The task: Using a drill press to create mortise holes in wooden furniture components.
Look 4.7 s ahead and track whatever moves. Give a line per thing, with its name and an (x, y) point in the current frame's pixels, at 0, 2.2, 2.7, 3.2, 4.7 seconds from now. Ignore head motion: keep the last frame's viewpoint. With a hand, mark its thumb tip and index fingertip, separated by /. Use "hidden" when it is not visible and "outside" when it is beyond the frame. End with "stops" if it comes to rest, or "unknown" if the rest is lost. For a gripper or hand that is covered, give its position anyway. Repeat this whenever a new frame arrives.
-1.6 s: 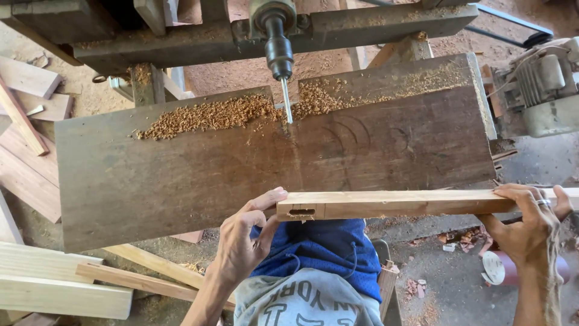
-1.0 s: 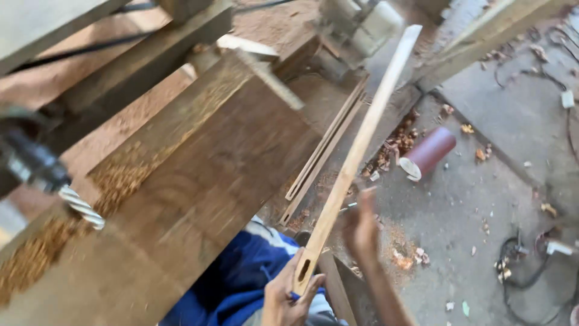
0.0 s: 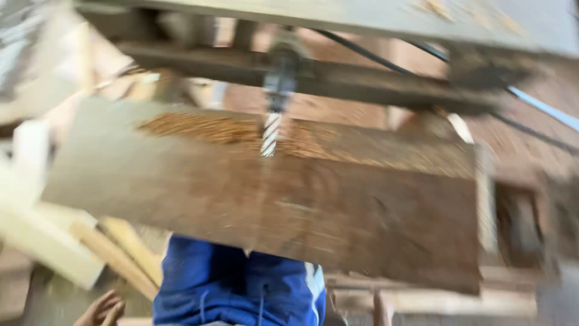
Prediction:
yellowish wooden rail with mortise slots: (136, 249) (154, 311) (41, 308) outside (126, 201)
left hand: (129, 304)/(122, 286) outside (35, 314)/(55, 314) outside (153, 217)/(148, 197)

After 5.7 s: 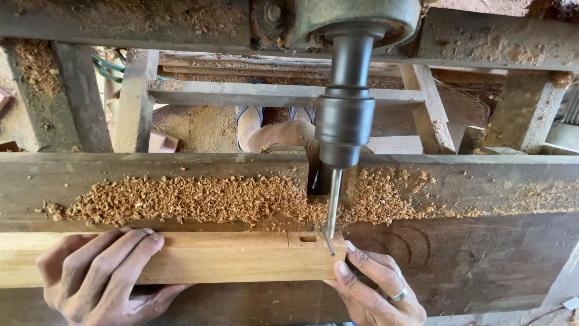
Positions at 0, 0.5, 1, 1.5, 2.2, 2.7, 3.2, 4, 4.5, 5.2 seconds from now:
yellowish wooden rail with mortise slots: (145, 259) (161, 251) (169, 248) (168, 242) (171, 256) (175, 256) (174, 253) (180, 249) (173, 250) (164, 248)
right hand: (326, 275)/(338, 264) (327, 271)/(335, 259) (325, 265)/(337, 253) (328, 258)/(338, 241) (327, 278)/(338, 268) (331, 273)/(342, 259) (332, 271)/(342, 255) (332, 266)/(343, 253) (330, 266)/(342, 252) (325, 264)/(337, 255)

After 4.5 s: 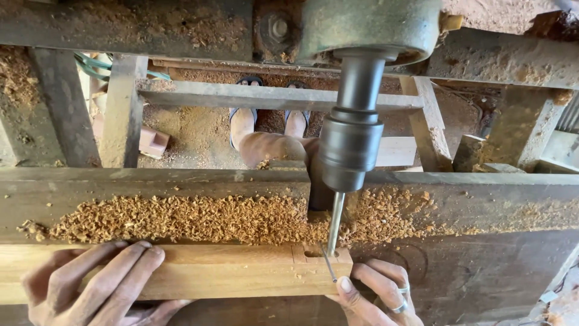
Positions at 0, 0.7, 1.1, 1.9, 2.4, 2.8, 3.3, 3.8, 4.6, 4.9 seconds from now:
yellowish wooden rail with mortise slots: (165, 272) (155, 271) (159, 272) (162, 272) (160, 277) (162, 273) (165, 275) (165, 269) (157, 265) (157, 261)
left hand: (179, 283)/(154, 251) (180, 280)/(149, 247) (182, 282)/(154, 249) (178, 284)/(152, 249) (181, 286)/(153, 252) (182, 291)/(155, 252) (176, 289)/(153, 253) (176, 289)/(153, 249) (177, 279)/(146, 243) (182, 274)/(151, 238)

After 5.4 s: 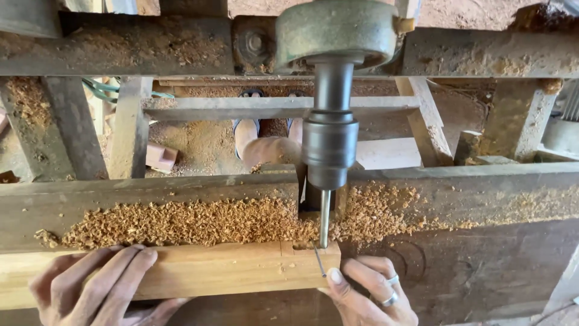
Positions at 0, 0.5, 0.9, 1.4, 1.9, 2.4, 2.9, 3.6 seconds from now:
yellowish wooden rail with mortise slots: (161, 273) (150, 277) (138, 289) outside outside (453, 299) (449, 261) (453, 259)
left hand: (183, 285)/(150, 251) (182, 289)/(147, 255) (186, 295)/(146, 261) outside outside (293, 322)/(285, 299) (314, 292)/(309, 271) (320, 292)/(316, 269)
right hand: (319, 282)/(333, 272) (317, 276)/(330, 273) (320, 287)/(333, 289) outside outside (426, 309)/(465, 270) (461, 273)/(492, 238) (467, 272)/(493, 234)

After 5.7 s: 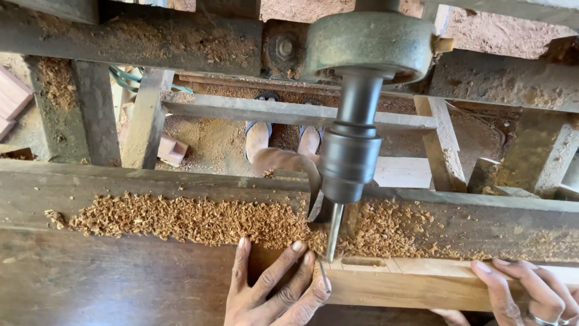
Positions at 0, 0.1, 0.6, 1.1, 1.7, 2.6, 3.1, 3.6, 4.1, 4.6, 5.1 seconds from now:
yellowish wooden rail with mortise slots: (457, 284) (458, 286) (448, 297) (446, 292) (439, 289) (443, 287) (443, 278) (441, 286) (442, 285) (443, 285) (443, 276)
left hand: (317, 295)/(323, 278) (317, 297)/(322, 278) (306, 315)/(309, 290) (304, 308)/(310, 284) (301, 306)/(309, 283) (309, 297)/(310, 276) (311, 294)/(312, 274) (306, 296)/(312, 279) (306, 295)/(312, 275) (310, 294)/(315, 275) (313, 292)/(314, 271)
right hand: (443, 304)/(476, 264) (440, 302)/(476, 264) (433, 321)/(464, 280) (439, 313)/(466, 277) (428, 308)/(456, 268) (433, 307)/(462, 272) (430, 301)/(464, 269) (426, 301)/(460, 268) (435, 308)/(466, 275) (436, 305)/(467, 271) (431, 299)/(467, 268)

